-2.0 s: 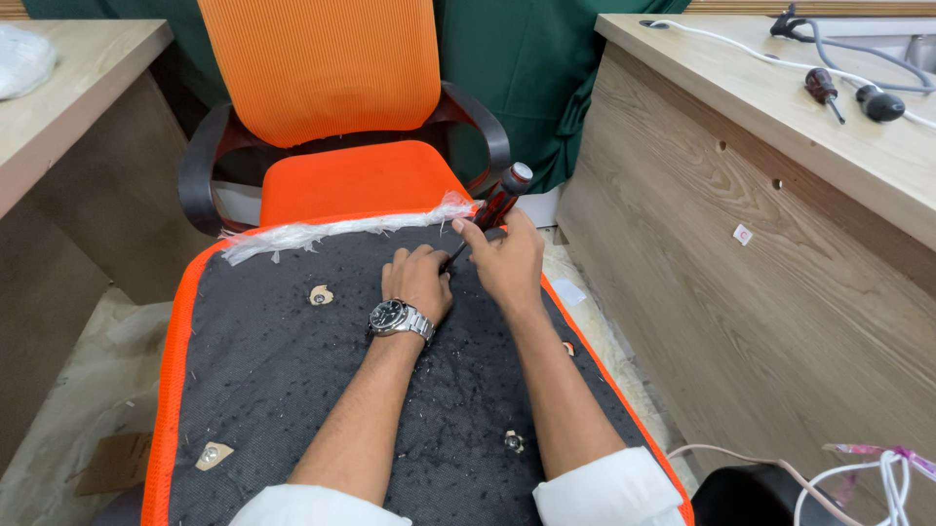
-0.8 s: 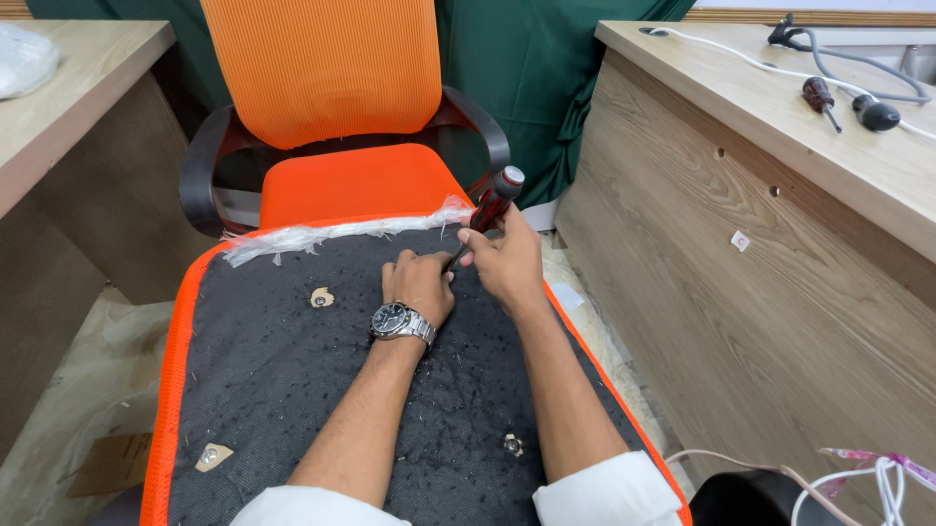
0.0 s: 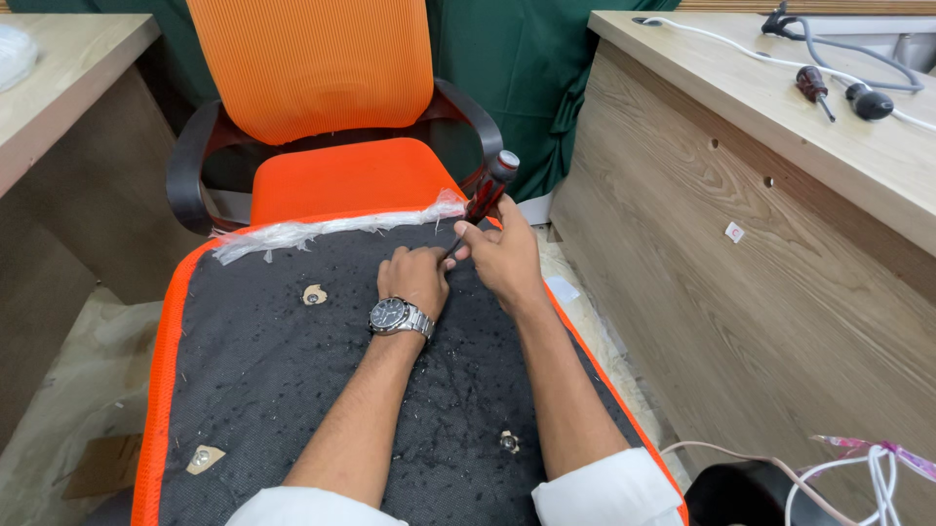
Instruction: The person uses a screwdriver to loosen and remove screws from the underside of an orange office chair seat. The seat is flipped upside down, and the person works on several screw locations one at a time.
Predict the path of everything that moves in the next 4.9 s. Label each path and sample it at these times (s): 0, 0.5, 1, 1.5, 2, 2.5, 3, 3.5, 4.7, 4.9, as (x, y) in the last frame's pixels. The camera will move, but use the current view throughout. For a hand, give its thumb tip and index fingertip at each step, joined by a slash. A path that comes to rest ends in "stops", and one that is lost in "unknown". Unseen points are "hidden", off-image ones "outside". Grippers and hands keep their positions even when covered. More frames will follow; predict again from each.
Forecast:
long red-handled screwdriver: (483, 200) (484, 206) (478, 199) (482, 196) (475, 200) (474, 194) (479, 194) (481, 194) (483, 182) (461, 184)
detached orange chair seat with black underside: (404, 373) (404, 373) (404, 373) (404, 373) (404, 373) (404, 373) (404, 373) (404, 373) (414, 361) (423, 361)
left hand: (448, 259)/(444, 261) (450, 264)/(445, 262) (448, 264)/(444, 259) (442, 272)/(446, 264) (441, 274)/(443, 262) (440, 273)/(441, 258) (440, 271)/(442, 256) (438, 272)/(443, 256) (378, 271)/(367, 245) (369, 264)/(348, 233)
right hand: (460, 227)/(474, 201) (459, 225)/(472, 192) (451, 216)/(475, 206) (457, 213)/(478, 207) (459, 228)/(467, 208) (454, 222)/(470, 208) (457, 221)/(474, 212) (457, 219)/(477, 208) (465, 206)/(477, 191) (438, 213)/(452, 194)

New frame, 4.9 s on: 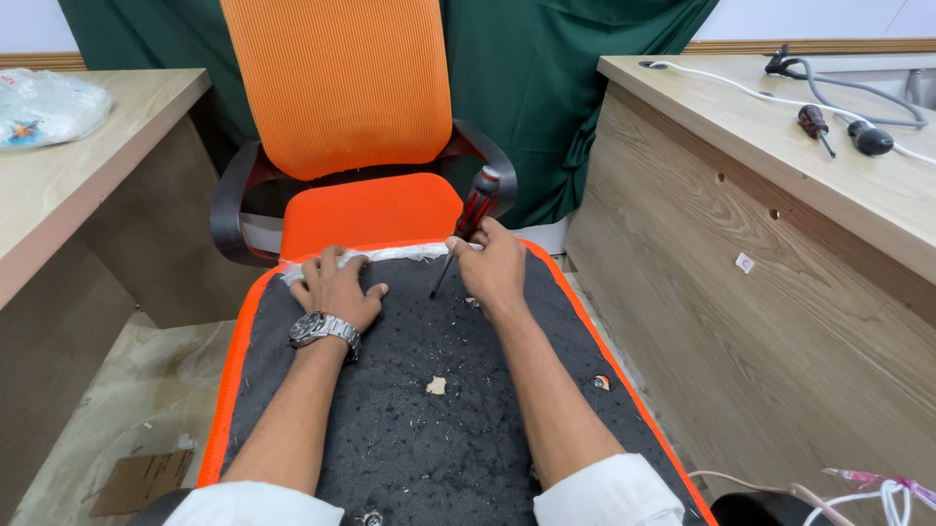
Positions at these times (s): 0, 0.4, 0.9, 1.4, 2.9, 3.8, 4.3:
long red-handled screwdriver: (471, 216) (469, 219) (448, 232) (456, 234) (435, 244) (434, 244) (440, 250)
detached orange chair seat with black underside: (436, 384) (444, 381) (491, 384) (483, 385) stops
left hand: (386, 291)/(367, 262) (333, 303)/(256, 293) (375, 300)/(295, 294) (405, 315)/(406, 314) (420, 318)/(412, 310) (423, 304)/(419, 305) (423, 306)/(422, 305)
right hand: (450, 243)/(463, 226) (450, 244)/(470, 227) (432, 259)/(451, 224) (438, 262)/(455, 237) (420, 270)/(431, 254) (414, 264)/(433, 239) (419, 272)/(429, 252)

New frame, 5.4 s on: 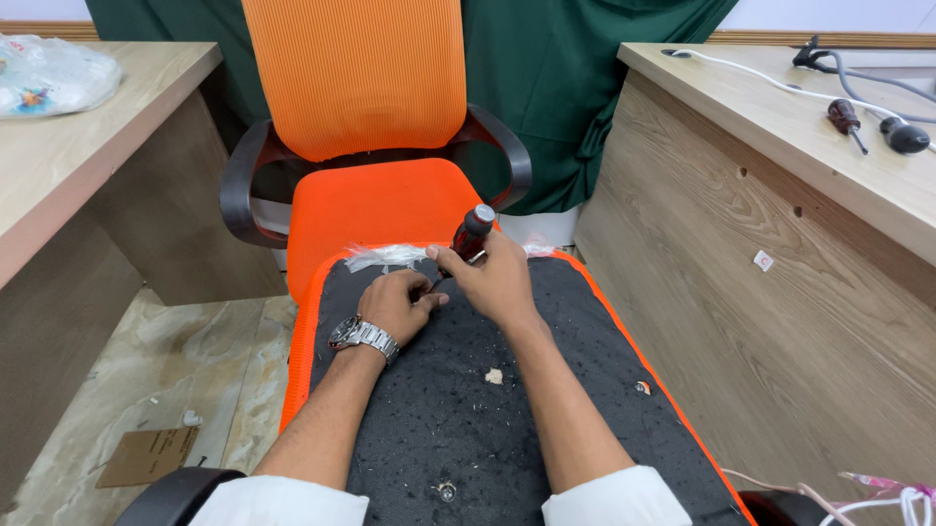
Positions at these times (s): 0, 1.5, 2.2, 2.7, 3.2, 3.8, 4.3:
right hand: (434, 256)/(463, 254) (435, 253)/(451, 234) (440, 257)/(461, 231) (436, 254)/(452, 237) (438, 255)/(458, 233) (443, 256)/(454, 217) (453, 251)/(471, 211)

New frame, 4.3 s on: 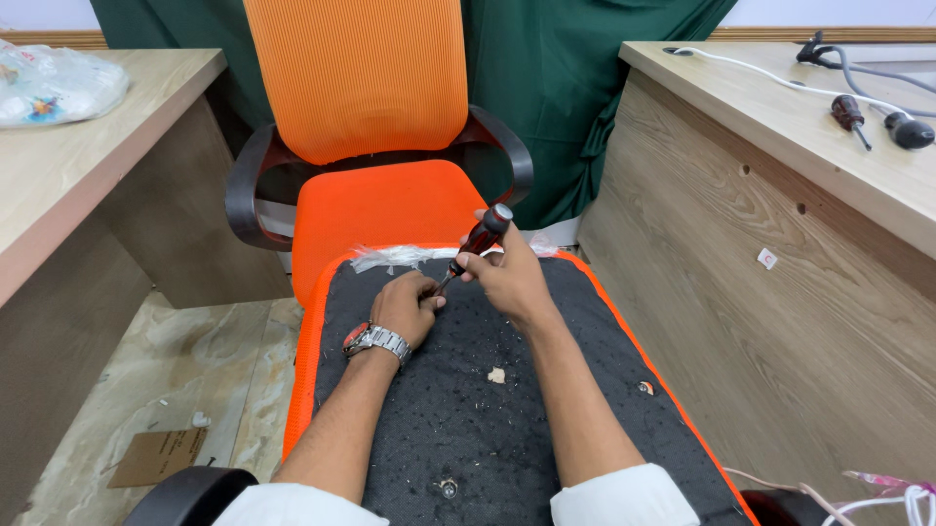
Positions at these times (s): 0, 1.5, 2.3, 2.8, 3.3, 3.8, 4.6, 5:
right hand: (458, 255)/(477, 215) (447, 254)/(475, 242) (455, 258)/(472, 240) (449, 258)/(475, 259) (453, 259)/(475, 246) (459, 250)/(475, 235) (460, 257)/(481, 249) (460, 255)/(480, 256)

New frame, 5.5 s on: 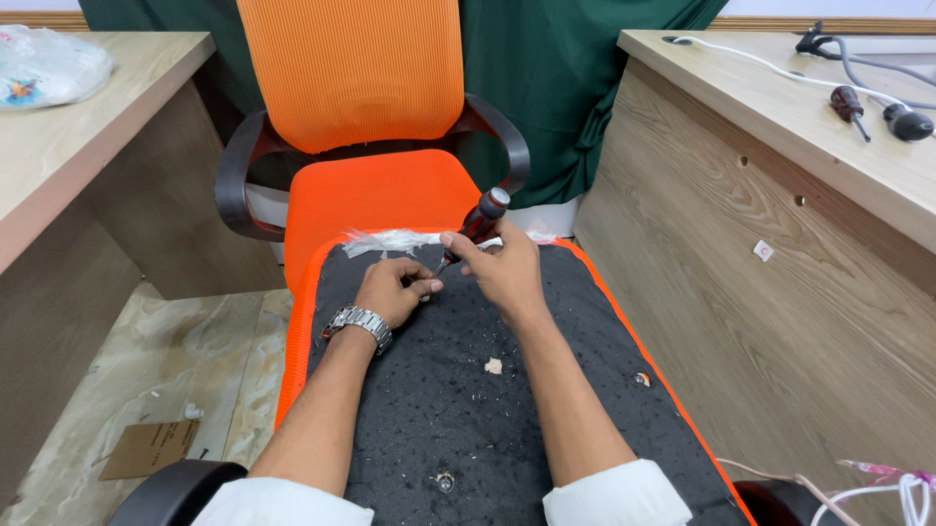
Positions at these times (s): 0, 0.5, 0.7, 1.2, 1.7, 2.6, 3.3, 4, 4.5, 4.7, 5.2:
right hand: (450, 245)/(468, 236) (445, 248)/(460, 235) (451, 239)/(460, 212) (449, 239)/(468, 214) (448, 242)/(469, 231) (449, 241)/(474, 228) (455, 234)/(466, 201) (438, 239)/(452, 225) stops

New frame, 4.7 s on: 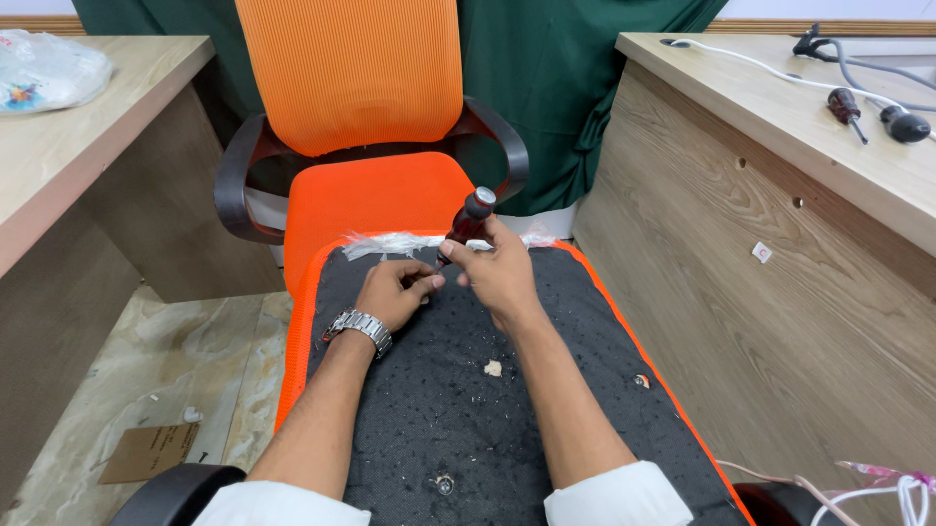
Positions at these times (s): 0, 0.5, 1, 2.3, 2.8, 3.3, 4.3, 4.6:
right hand: (442, 245)/(452, 222) (437, 245)/(450, 225) (438, 248)/(462, 237) (443, 247)/(463, 227) (445, 256)/(462, 233) (441, 253)/(464, 246) (446, 246)/(473, 242) (461, 232)/(476, 209)

